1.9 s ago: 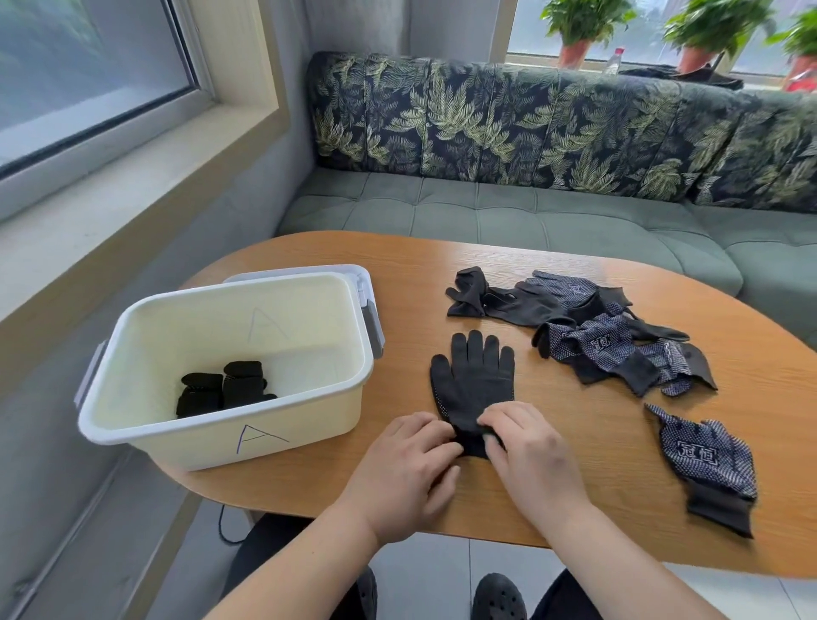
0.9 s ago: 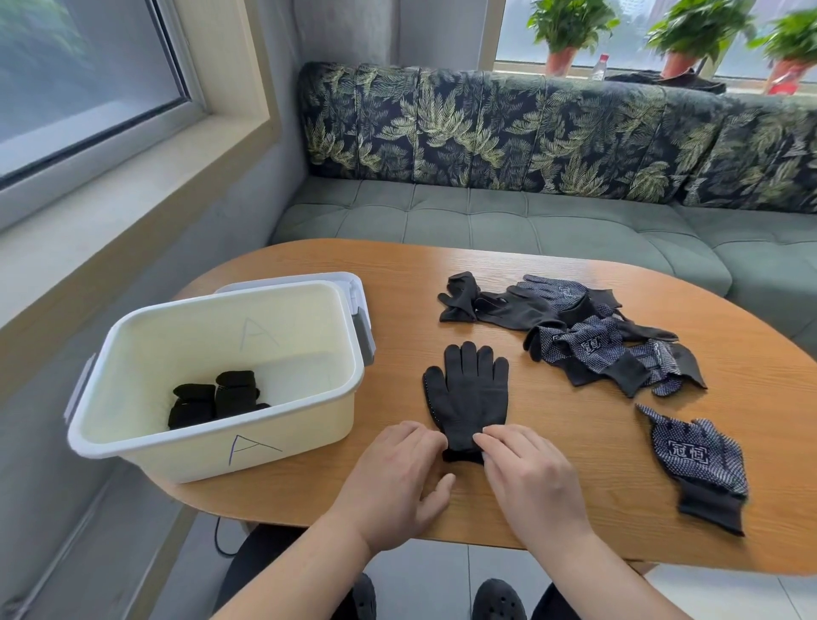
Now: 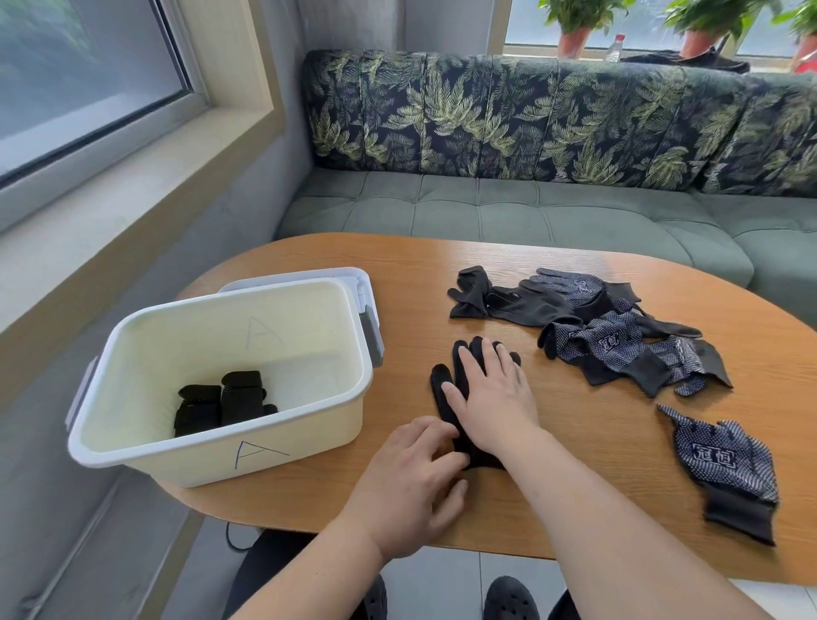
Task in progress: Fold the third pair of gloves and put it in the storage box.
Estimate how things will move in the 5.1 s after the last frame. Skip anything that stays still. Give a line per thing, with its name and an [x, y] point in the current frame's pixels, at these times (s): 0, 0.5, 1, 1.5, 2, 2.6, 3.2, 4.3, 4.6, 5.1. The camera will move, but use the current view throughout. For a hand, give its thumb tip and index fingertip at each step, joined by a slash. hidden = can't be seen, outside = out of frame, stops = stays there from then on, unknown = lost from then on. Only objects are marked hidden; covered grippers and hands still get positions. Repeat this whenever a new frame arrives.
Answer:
stacked pair of black gloves: [467, 403] [468, 420] [482, 417] [484, 415] [483, 416] [480, 420] [481, 419] [482, 430] [482, 425] [484, 423]
left hand: [461, 478]/[461, 462] [463, 468]/[462, 413] [471, 463]/[445, 399] [466, 474]/[459, 463] [462, 475]/[458, 462] [453, 457]/[445, 452] [463, 468]/[459, 444] [450, 450]/[453, 427] [452, 448]/[445, 415] [461, 466]/[463, 436]
right hand: [448, 378]/[465, 343] [458, 395]/[467, 352] [504, 457]/[509, 409] [496, 484]/[501, 466] [501, 477]/[505, 462] [505, 462]/[510, 437] [515, 462]/[509, 451] [516, 456]/[509, 428] [510, 459]/[506, 433] [509, 459]/[506, 435]

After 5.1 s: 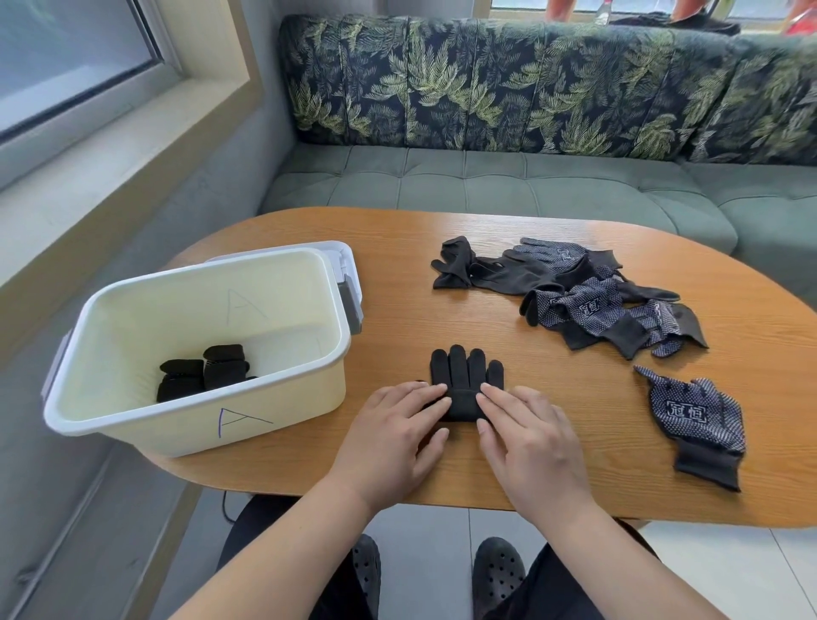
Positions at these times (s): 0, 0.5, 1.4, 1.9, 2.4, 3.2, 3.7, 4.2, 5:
stacked pair of black gloves: [465, 387] [464, 391] [466, 400] [472, 398] [469, 387] [457, 382] [463, 391] [469, 391] [471, 357]
left hand: [442, 429]/[445, 400] [432, 420]/[438, 383] [441, 415]/[434, 366] [454, 443]/[455, 401] [454, 436]/[446, 385] [462, 436]/[448, 368] [437, 416]/[429, 400] [461, 382]/[445, 371] [466, 349]/[451, 325]
right hand: [489, 420]/[486, 398] [486, 431]/[483, 400] [505, 406]/[502, 388] [506, 403]/[501, 382] [496, 414]/[499, 382] [475, 424]/[476, 376] [494, 410]/[486, 395] [494, 407]/[482, 394] [501, 344]/[487, 338]

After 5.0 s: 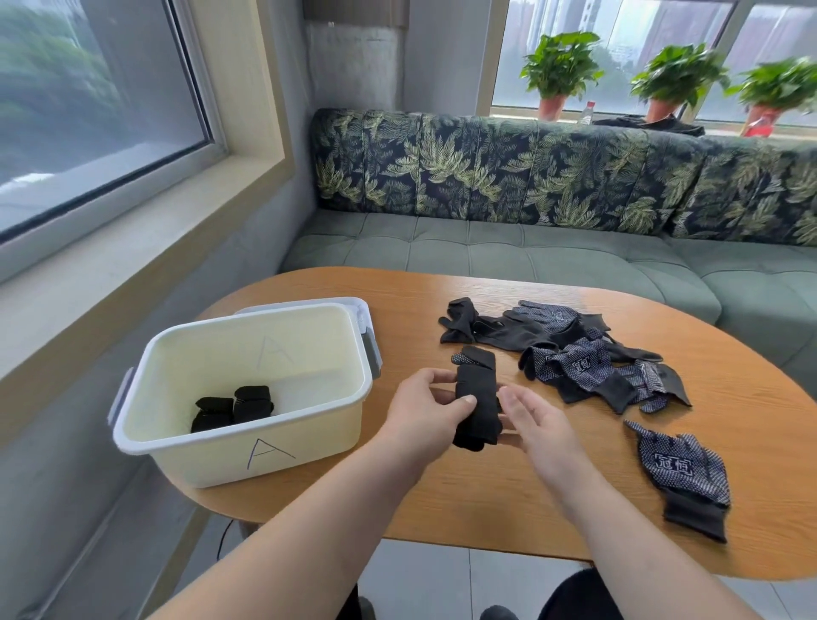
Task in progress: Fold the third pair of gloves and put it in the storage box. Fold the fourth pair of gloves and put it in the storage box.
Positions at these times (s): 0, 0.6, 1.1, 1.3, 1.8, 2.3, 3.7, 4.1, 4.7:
stacked pair of black gloves: [476, 399] [365, 335] [273, 360] [287, 376] [274, 400] [280, 401] [293, 395] stops
black dotted work glove: [684, 477] [684, 477] [684, 477] [684, 477] [684, 477] [684, 477] [684, 477] [684, 477] [649, 455]
left hand: [471, 394]/[458, 373] [349, 323]/[350, 321] [225, 346]/[235, 350] [209, 357]/[222, 352] [223, 368]/[230, 367] [229, 369]/[229, 367] [423, 357]/[423, 347] [537, 428]/[535, 404] [548, 460]/[539, 419]
right hand: [502, 391]/[489, 386] [375, 326]/[376, 313] [276, 349]/[274, 340] [287, 361]/[286, 356] [286, 405]/[288, 392] [289, 409]/[297, 400] [455, 363]/[431, 354] [571, 432]/[553, 407] [573, 456]/[590, 425]

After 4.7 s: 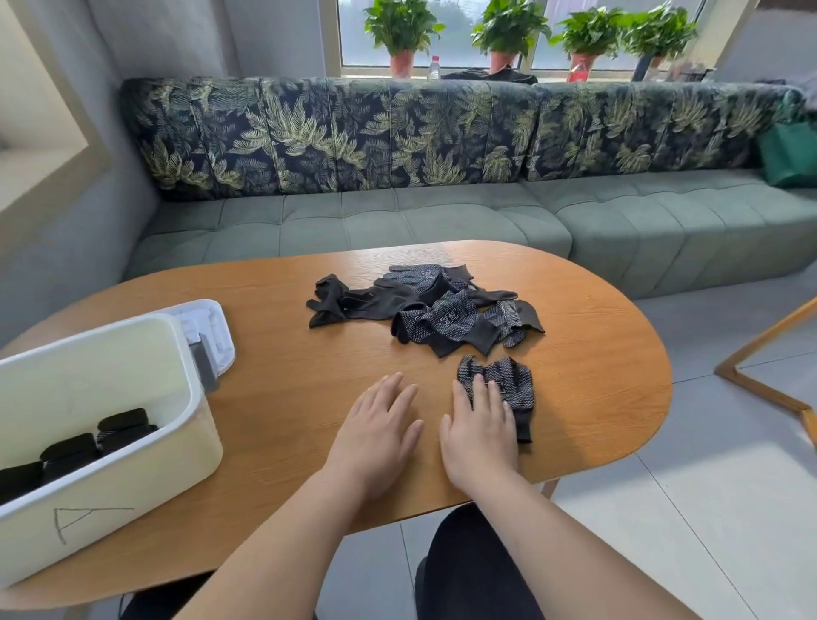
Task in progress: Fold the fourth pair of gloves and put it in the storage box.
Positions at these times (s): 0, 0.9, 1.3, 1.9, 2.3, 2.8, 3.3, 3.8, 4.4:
black dotted work glove: [500, 391] [358, 381] [338, 384] [307, 379] [304, 375] [303, 376] [287, 384] stops
black dotted work glove: [377, 303] [377, 303] [377, 303] [377, 303] [377, 303] [361, 290] [361, 372] [367, 346] [372, 378]
crumpled black dotted work glove: [423, 330] [405, 332] [383, 350] [396, 338] [390, 343] stops
left hand: [420, 421]/[413, 382] [366, 415]/[362, 392] [355, 417]/[342, 397] [329, 412]/[321, 386] [329, 411]/[324, 385] [331, 411]/[324, 388] [329, 412]/[321, 390] [325, 412]/[316, 396] [323, 414]/[313, 397]
right hand: [447, 409]/[460, 374] [413, 384]/[409, 366] [404, 402]/[393, 395] [418, 374]/[420, 375] [397, 322]/[404, 317] [363, 286]/[357, 281] [407, 365]/[396, 357] [389, 309]/[378, 317] [399, 418]/[394, 416]

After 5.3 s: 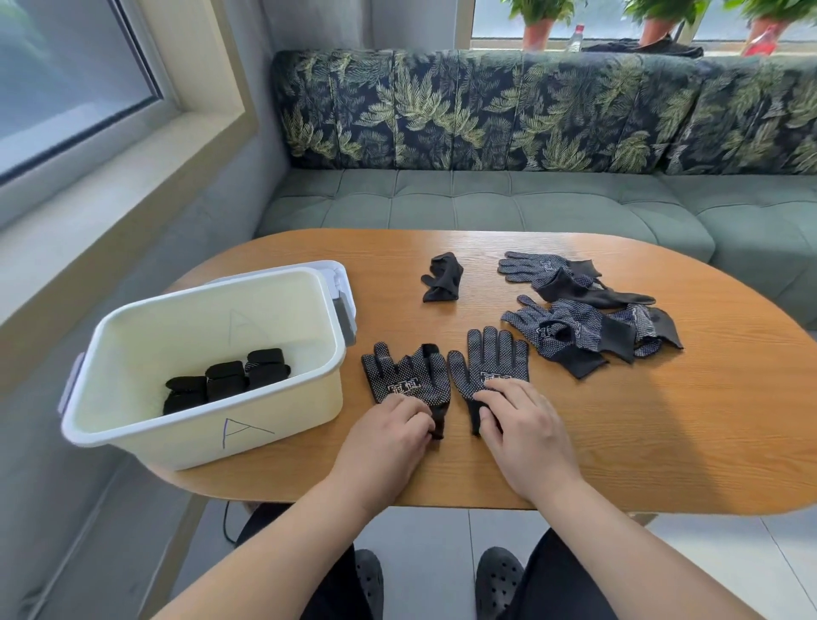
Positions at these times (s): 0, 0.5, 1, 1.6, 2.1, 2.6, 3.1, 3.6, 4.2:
black dotted work glove: [408, 382] [407, 359] [408, 367] [402, 367] [397, 372] [394, 379] [394, 380] [495, 418] [516, 414]
black dotted work glove: [493, 372] [496, 374] [494, 371] [492, 366] [487, 371] [484, 378] [483, 380] [485, 363] [450, 367]
left hand: [425, 436]/[425, 433] [405, 275]/[416, 277] [407, 424]/[411, 429] [454, 432]/[439, 378] [436, 441]/[429, 398] [428, 447]/[422, 421] [404, 407]/[406, 405] [478, 409]/[467, 381] [443, 443]/[440, 399]
right hand: [488, 411]/[481, 397] [492, 408]/[485, 404] [491, 405]/[485, 401] [468, 413]/[465, 376] [466, 430]/[461, 399] [470, 432]/[464, 417] [468, 434]/[465, 408] [526, 390]/[516, 407] [554, 385]/[539, 400]

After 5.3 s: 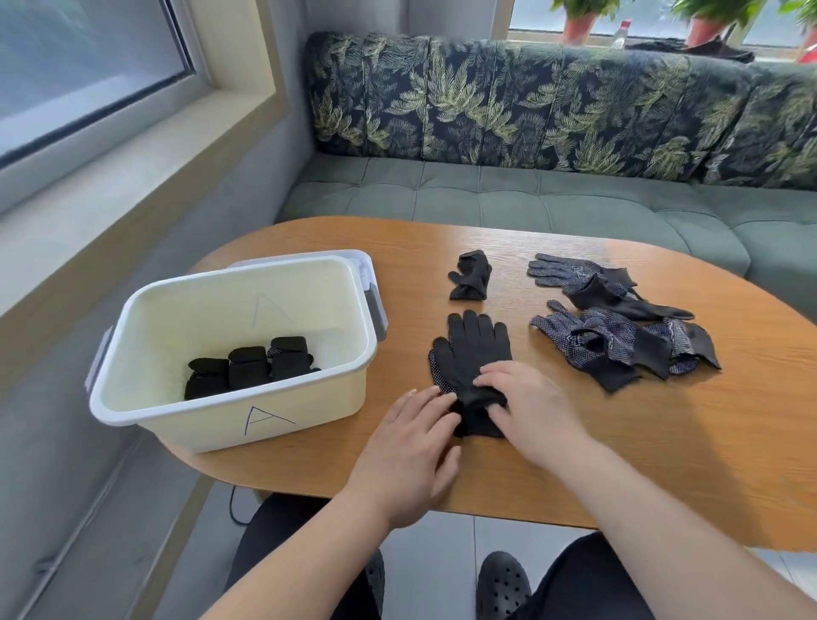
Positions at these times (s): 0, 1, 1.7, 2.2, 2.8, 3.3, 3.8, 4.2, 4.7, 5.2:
black dotted work glove: [472, 360] [475, 370] [472, 363] [463, 364] [472, 374] [478, 375] [480, 381] [475, 389] stops
black dotted work glove: [457, 390] [471, 379] [464, 376] [458, 374] [470, 381] [478, 382] [480, 388] [475, 394] stops
left hand: [455, 445]/[455, 418] [455, 449]/[459, 432] [454, 451]/[459, 426] [456, 450]/[460, 427] [459, 435]/[458, 390] [460, 440]/[460, 411] [459, 445]/[458, 418] [447, 437]/[449, 429] [456, 428]/[446, 416] [452, 427]/[457, 416]
right hand: [496, 409]/[479, 386] [496, 415]/[489, 415] [468, 389]/[463, 368] [446, 361]/[460, 327] [480, 394]/[487, 353] [490, 438]/[491, 423] [494, 429]/[496, 427] [484, 444]/[486, 427] [492, 438]/[496, 401] [499, 432]/[498, 419]

